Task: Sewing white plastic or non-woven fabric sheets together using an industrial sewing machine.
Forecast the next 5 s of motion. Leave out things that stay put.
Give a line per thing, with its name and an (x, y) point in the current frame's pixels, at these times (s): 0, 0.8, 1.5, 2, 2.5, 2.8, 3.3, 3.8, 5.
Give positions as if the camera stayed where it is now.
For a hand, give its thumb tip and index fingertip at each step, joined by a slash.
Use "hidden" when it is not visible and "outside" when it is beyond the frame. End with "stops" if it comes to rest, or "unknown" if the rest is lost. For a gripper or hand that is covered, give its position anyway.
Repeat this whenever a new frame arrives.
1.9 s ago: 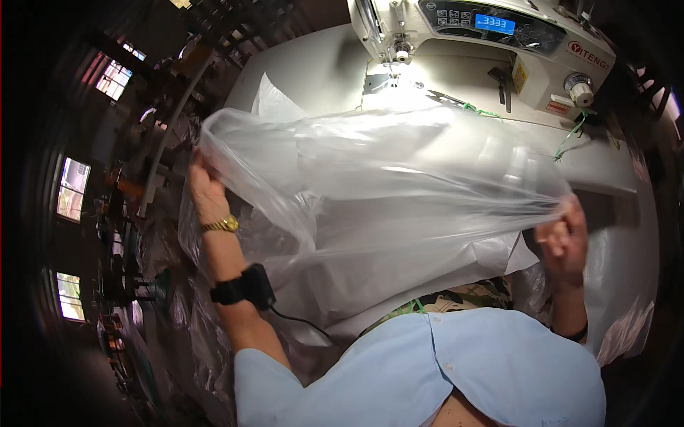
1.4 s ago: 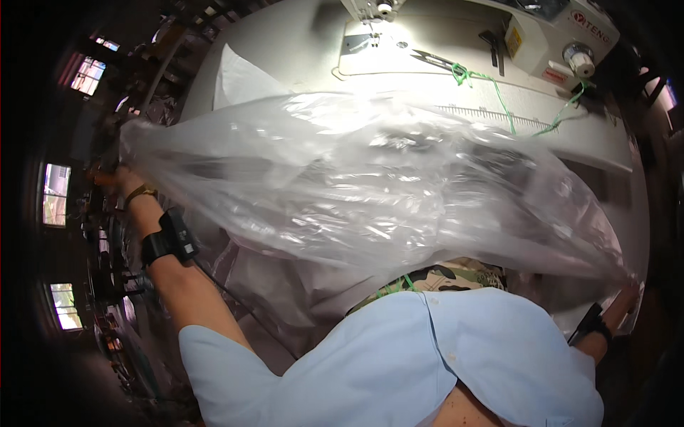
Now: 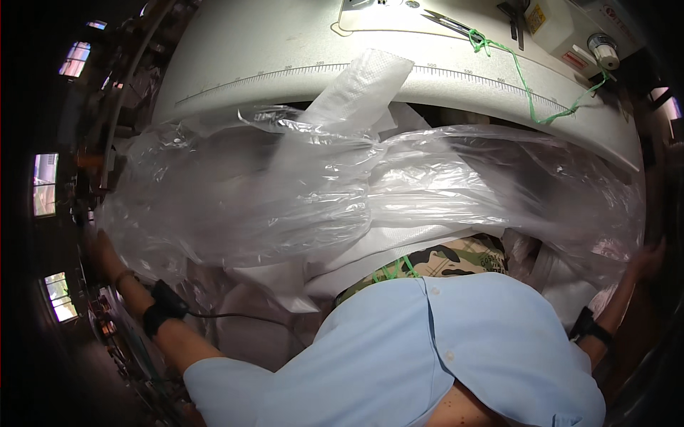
clear plastic liner bag: (358, 192) (344, 192) (336, 176) (366, 146) (376, 169) (394, 169) (359, 151) (275, 175) (172, 237)
left hand: (108, 236)/(99, 234) (108, 211)/(106, 211) (365, 233)/(368, 199) (172, 160)/(167, 160) (250, 133)/(241, 109) (355, 173)/(363, 164) (156, 166)/(157, 158) (171, 186)/(164, 187) (291, 154)/(300, 123)
right hand: (662, 237)/(669, 226) (602, 198)/(599, 190) (439, 257)/(438, 225) (598, 234)/(595, 236) (547, 216)/(551, 198) (484, 201)/(489, 201) (539, 301)/(541, 303) (537, 222)/(538, 224) (418, 183)/(398, 179)

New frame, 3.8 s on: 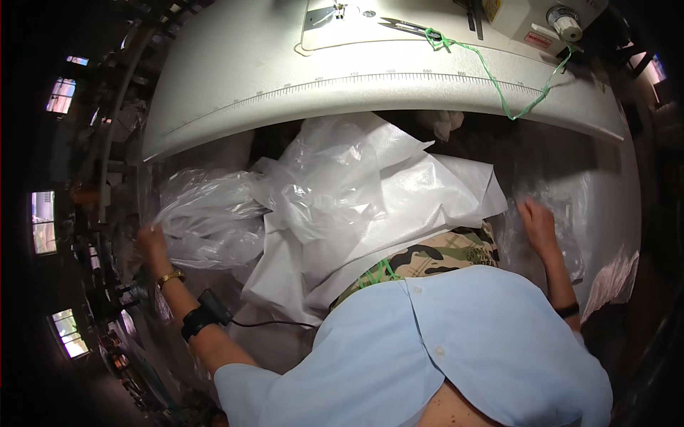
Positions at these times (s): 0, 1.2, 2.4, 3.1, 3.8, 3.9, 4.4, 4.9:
clear plastic liner bag: (256, 203) (165, 277) (263, 220) (283, 220) (337, 226) (338, 224) (357, 209) (366, 223)
left hand: (157, 225)/(151, 228) (267, 182)/(271, 150) (367, 244)/(381, 222) (345, 247)/(349, 227) (296, 193)/(293, 185) (299, 196)/(296, 191) (279, 197)/(275, 199) (301, 224)/(297, 219)
right hand: (520, 207)/(522, 208) (393, 191)/(374, 190) (354, 201)/(349, 176) (362, 165)/(355, 175) (430, 248)/(447, 251) (430, 243)/(448, 248) (495, 214)/(505, 215) (438, 168)/(445, 156)

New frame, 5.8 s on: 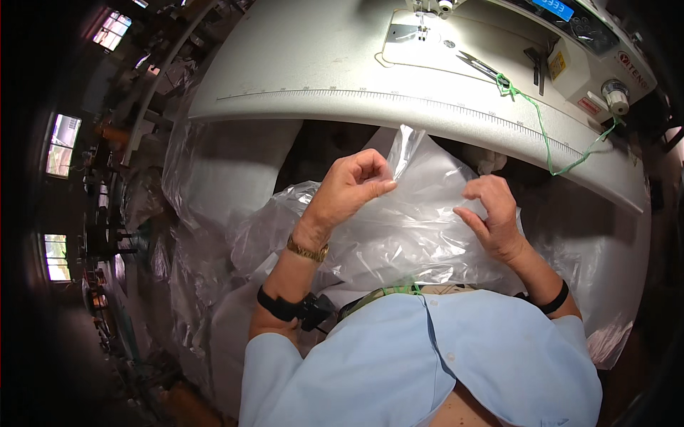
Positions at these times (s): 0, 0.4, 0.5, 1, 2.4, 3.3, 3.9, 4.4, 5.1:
clear plastic liner bag: (401, 230) (398, 234) (399, 237) (402, 233) (401, 218) (384, 221) (372, 214) (394, 220) (393, 230)
left hand: (395, 187)/(386, 182) (396, 205)/(386, 182) (396, 208)/(387, 181) (392, 196)/(385, 177) (367, 161)/(365, 160) (367, 149)/(359, 153) (310, 114)/(315, 122) (283, 73)/(287, 86) (362, 142)/(359, 148)
right hand: (457, 210)/(468, 198) (431, 176)/(448, 126) (423, 170)/(432, 123) (410, 169)/(422, 183) (430, 153)/(427, 138) (407, 147)/(413, 137) (438, 268)/(445, 262) (486, 289)/(496, 269) (458, 210)/(457, 185)

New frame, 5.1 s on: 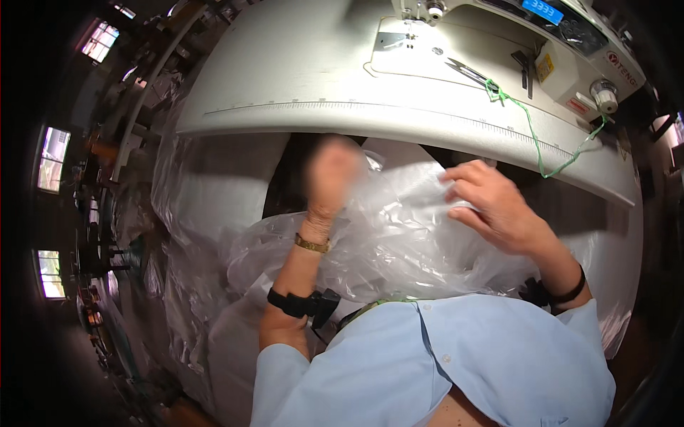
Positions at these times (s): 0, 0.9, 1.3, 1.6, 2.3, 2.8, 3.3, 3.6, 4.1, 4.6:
clear plastic liner bag: (390, 240) (366, 263) (464, 248) (361, 335) (372, 271) (383, 265) (366, 256) (389, 269) (452, 265) (334, 262)
white woven sack: (411, 192) (397, 228) (383, 272) (398, 268) (414, 163) (437, 158) (409, 147) (406, 139) (406, 125) (355, 138)
left hand: (356, 153)/(353, 159) (321, 204)/(320, 205) (306, 252)/(304, 250) (318, 316)/(317, 305) (310, 214)/(308, 209) (321, 181)/(313, 186) (313, 125)/(308, 129) (322, 102)/(323, 99) (406, 174)/(403, 165) (141, 166)/(156, 147)
right hand: (455, 217)/(453, 193) (404, 248)/(406, 246) (381, 323)/(384, 316) (389, 215)/(401, 236) (447, 176)/(414, 117) unknown

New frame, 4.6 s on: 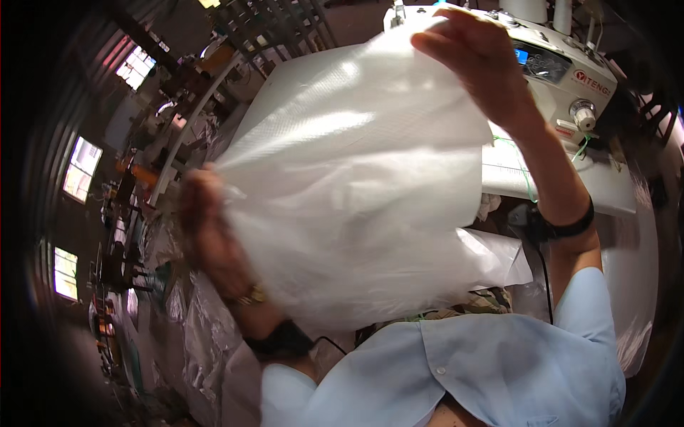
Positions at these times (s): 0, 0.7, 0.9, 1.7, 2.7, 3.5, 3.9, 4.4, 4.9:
clear plastic liner bag: (353, 267) (390, 248) (429, 224) (407, 227) (396, 233) (382, 249) (377, 237) (353, 243) (353, 236)
white woven sack: (369, 176) (395, 185) (417, 206) (407, 206) (402, 200) (389, 191) (380, 187) (363, 164) (376, 159)
left hand: (218, 180)/(227, 171) (340, 110)/(348, 116) (413, 99)/(419, 98) (402, 127)/(396, 115) (401, 116)/(399, 123) (380, 100)/(371, 106) (340, 62)/(339, 74) (298, 63)/(307, 69) (300, 64)/(309, 71)
right hand: (434, 62)/(417, 39) (420, 91)/(424, 101) (393, 100)/(393, 109) (406, 120)/(389, 133) (406, 117)/(409, 129) (421, 105)/(423, 104) (362, 174)/(353, 151) (330, 199)/(327, 195) (329, 182)/(328, 175)

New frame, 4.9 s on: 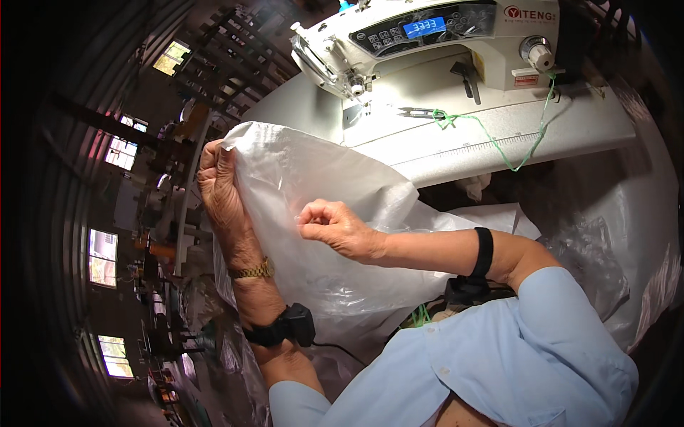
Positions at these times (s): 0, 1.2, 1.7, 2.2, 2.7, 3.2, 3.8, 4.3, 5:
clear plastic liner bag: (331, 272) (339, 255) (405, 264) (402, 250) (400, 258) (400, 253) (394, 250) (393, 253) (393, 256)
white woven sack: (326, 197) (335, 225) (394, 228) (391, 219) (385, 224) (391, 222) (385, 219) (387, 220) (383, 225)
left hand: (224, 146)/(237, 146) (249, 143)/(258, 152) (361, 170)/(365, 183) (368, 157)/(369, 175) (367, 156)/(371, 172) (362, 158)/(369, 165) (359, 156)/(365, 162) (355, 151)/(359, 169) (360, 152)/(370, 157)
right hand: (298, 229)/(298, 222) (391, 242)/(415, 230) (437, 225)/(440, 192) (383, 169)/(399, 186) (386, 175)/(400, 176) (383, 169)/(401, 179) (373, 153)/(385, 167) (376, 151)/(389, 165) (378, 166)/(376, 159)

